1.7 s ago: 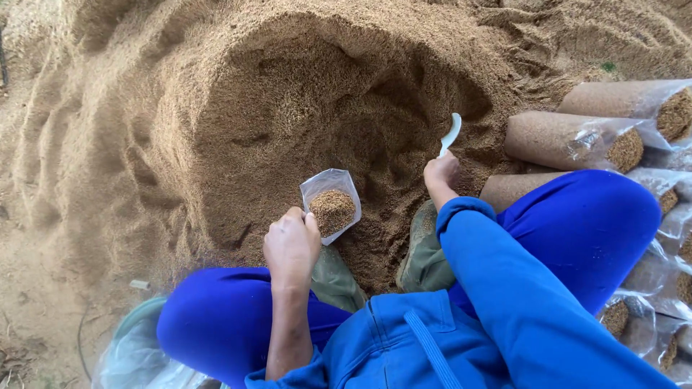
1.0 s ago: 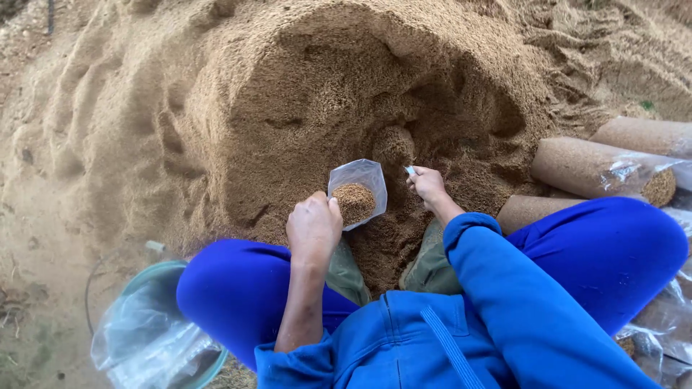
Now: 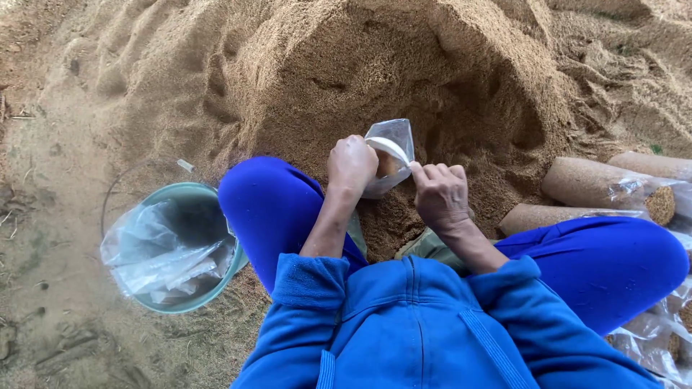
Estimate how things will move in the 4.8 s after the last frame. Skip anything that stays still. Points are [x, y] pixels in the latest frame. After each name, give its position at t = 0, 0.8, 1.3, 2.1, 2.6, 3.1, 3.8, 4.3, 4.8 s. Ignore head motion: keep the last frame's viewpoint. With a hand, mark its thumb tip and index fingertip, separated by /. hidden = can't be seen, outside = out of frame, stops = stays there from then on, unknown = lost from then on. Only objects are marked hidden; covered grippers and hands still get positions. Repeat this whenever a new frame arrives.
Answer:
white plastic scoop: [390, 148] [452, 169] [417, 155] [446, 118] [401, 158] [392, 175] [382, 175] [375, 175] [380, 181]
clear plastic bag of sawdust: [387, 158] [392, 152] [388, 150] [391, 152] [393, 160] [375, 174] [382, 178] [378, 174] [377, 178]
left hand: [363, 154]/[364, 160] [367, 158]/[361, 165] [366, 154]/[359, 163] [372, 149]/[367, 154] [386, 172]/[382, 178] [404, 179]/[409, 189] [416, 179]/[416, 187] [404, 173]/[407, 178] [405, 178]/[407, 190]
right hand: [430, 175]/[418, 163] [459, 189]/[452, 190] [423, 166]/[421, 160] [472, 148]/[464, 137] [428, 167]/[425, 172] [412, 173]/[407, 176] [411, 179]/[410, 181] [415, 184]/[415, 181] [419, 178]/[427, 181]

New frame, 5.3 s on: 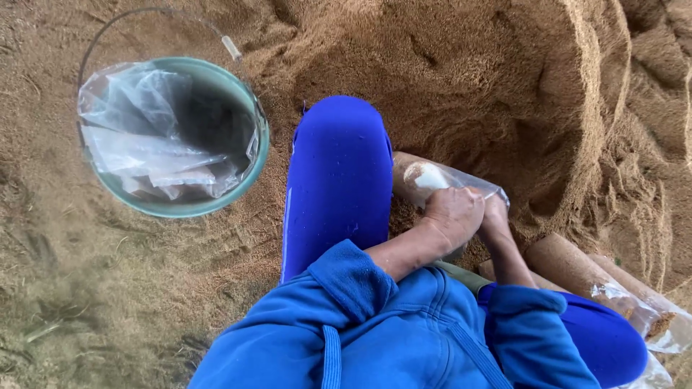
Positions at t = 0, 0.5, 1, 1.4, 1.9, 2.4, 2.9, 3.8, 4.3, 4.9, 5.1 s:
white plastic scoop: [430, 177] [427, 170] [441, 174] [481, 202] [465, 210] [470, 211] [472, 217] [450, 207] [439, 200] [431, 195] [432, 199]
clear plastic bag of sawdust: [439, 184] [439, 179] [459, 176] [481, 197] [468, 203] [451, 201] [458, 190] [444, 199] [438, 190] [438, 191] [452, 201]
left hand: [465, 207]/[461, 214] [469, 196]/[467, 208] [466, 200]/[459, 207] [464, 194]/[456, 185] [461, 229]/[443, 222] [457, 238]/[447, 242] [469, 189]/[466, 191] [457, 228]/[454, 239] [460, 223]/[458, 233] [441, 208]/[434, 214] [442, 202]/[430, 205]
right hand: [467, 209]/[473, 217] [460, 194]/[470, 202] [472, 194]/[484, 202] [504, 223]/[500, 230] [496, 225]/[493, 236] [498, 218]/[494, 232] [480, 224]/[481, 232] [477, 236]/[482, 241] [467, 232]/[470, 243] [455, 219]/[464, 233] [447, 214]/[451, 220]

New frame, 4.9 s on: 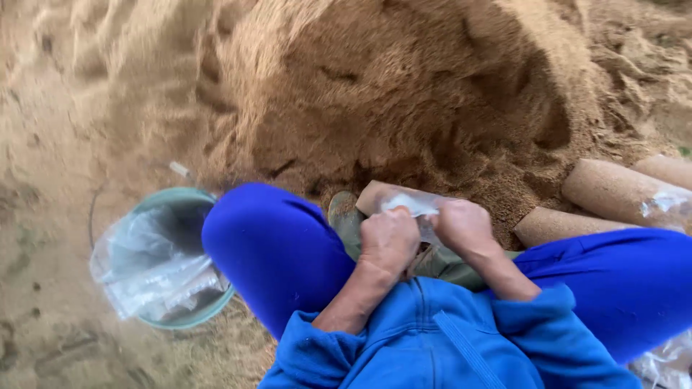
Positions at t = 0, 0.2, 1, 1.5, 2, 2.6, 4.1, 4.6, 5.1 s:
white plastic scoop: [402, 204] [408, 205] [424, 215] [435, 181] [465, 151] [440, 166] [409, 158] [487, 150] [462, 152]
clear plastic bag of sawdust: [396, 205] [411, 210] [412, 211] [402, 194] [398, 188] [397, 180] [399, 181] [398, 177] [405, 172]
left hand: [404, 221]/[403, 229] [401, 217]/[393, 223] [381, 210]/[374, 214] [383, 195]/[368, 197] [368, 187]/[361, 191] [367, 192]/[361, 196] [372, 177]/[367, 167] [373, 183]/[370, 174] [376, 188]/[372, 172]
right hand: [434, 217]/[452, 223] [428, 213]/[437, 214] [468, 226]/[468, 229] [477, 215]/[475, 222] [481, 186]/[473, 192] [443, 185]/[439, 184] [457, 184]/[442, 178] [499, 177]/[493, 170] [470, 170]/[463, 164]

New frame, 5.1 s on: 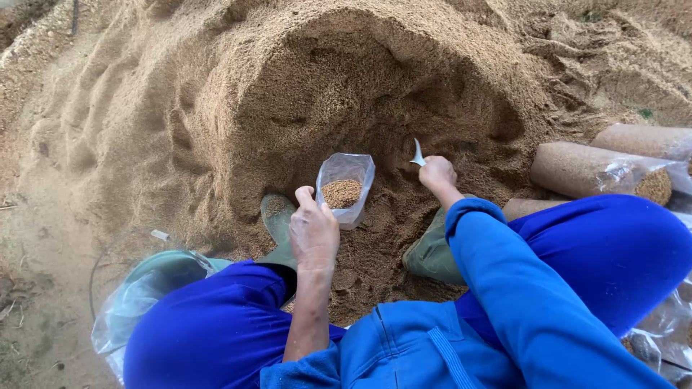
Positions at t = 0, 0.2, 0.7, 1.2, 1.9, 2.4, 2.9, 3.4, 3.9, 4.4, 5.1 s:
white plastic scoop: [417, 153] [398, 157] [392, 132] [373, 137] [410, 144] [400, 163] [391, 144] [383, 133] [371, 172] [363, 208] [359, 207]
clear plastic bag of sawdust: [345, 189] [345, 184] [346, 187] [347, 187] [350, 192] [349, 186] [351, 188] [351, 184] [359, 182] [351, 193] [355, 197]
left hand: [322, 210]/[315, 196] [326, 206]/[320, 195] [327, 200]/[326, 195] [328, 198]/[334, 189] [331, 204]/[327, 185] [326, 208]/[321, 180] [333, 210]/[324, 176] [339, 197]/[330, 170] [342, 192]/[344, 190] [336, 201]/[336, 203] [338, 205]/[328, 181]
right hand: [428, 168]/[422, 164] [406, 168]/[402, 162] [421, 150]/[418, 145] [413, 157]/[403, 149] [437, 156]/[435, 162] [416, 175]/[419, 177] [416, 161]/[413, 156] [420, 151]/[414, 142] [401, 176]/[405, 183] [392, 203]/[395, 210] [391, 204]/[391, 210]

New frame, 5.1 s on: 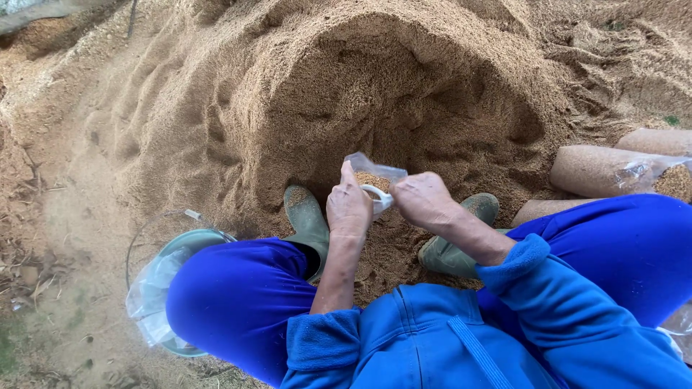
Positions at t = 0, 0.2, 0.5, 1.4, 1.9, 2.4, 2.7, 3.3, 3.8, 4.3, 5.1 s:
white plastic scoop: [376, 194] [379, 163] [382, 165] [369, 175] [385, 180] [395, 144] [444, 133] [422, 145] [394, 145] [400, 131] [374, 165]
clear plastic bag of sawdust: [373, 184] [375, 179] [376, 182] [369, 178] [370, 185] [374, 188] [372, 187] [369, 178] [362, 172] [367, 174] [372, 179]
left hand: [357, 190]/[348, 168] [353, 193]/[352, 166] [352, 193]/[356, 168] [343, 184]/[330, 159] [350, 200]/[333, 176] [350, 200]/[347, 205] [352, 202]/[344, 211] [346, 196]/[349, 207] [344, 187]/[349, 199] [349, 185]/[355, 195] [355, 188]/[358, 193]
right hand: [407, 193]/[406, 199] [410, 169]/[410, 170] [407, 175]/[409, 175] [396, 183]/[395, 184] [406, 175]/[405, 178] [446, 154]/[439, 155] [471, 157]/[474, 152] [434, 153]/[424, 150] [410, 159]/[411, 152] [428, 147]/[424, 138] [416, 170]/[409, 171]

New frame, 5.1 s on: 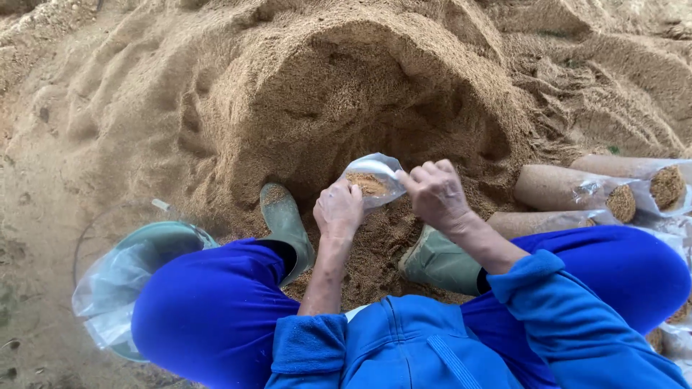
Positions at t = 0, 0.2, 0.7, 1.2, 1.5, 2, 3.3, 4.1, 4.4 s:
white plastic scoop: [375, 168] [403, 138] [464, 183] [395, 183] [391, 170] [411, 145] [373, 179] [374, 200] [380, 176]
right hand: [416, 175]/[408, 176] [442, 161]/[442, 161] [463, 204]/[461, 205] [405, 192]/[398, 186] [401, 189]/[397, 180] [438, 169]/[432, 160] [395, 179]/[398, 186] [396, 189]/[399, 192] [410, 173]/[411, 178]

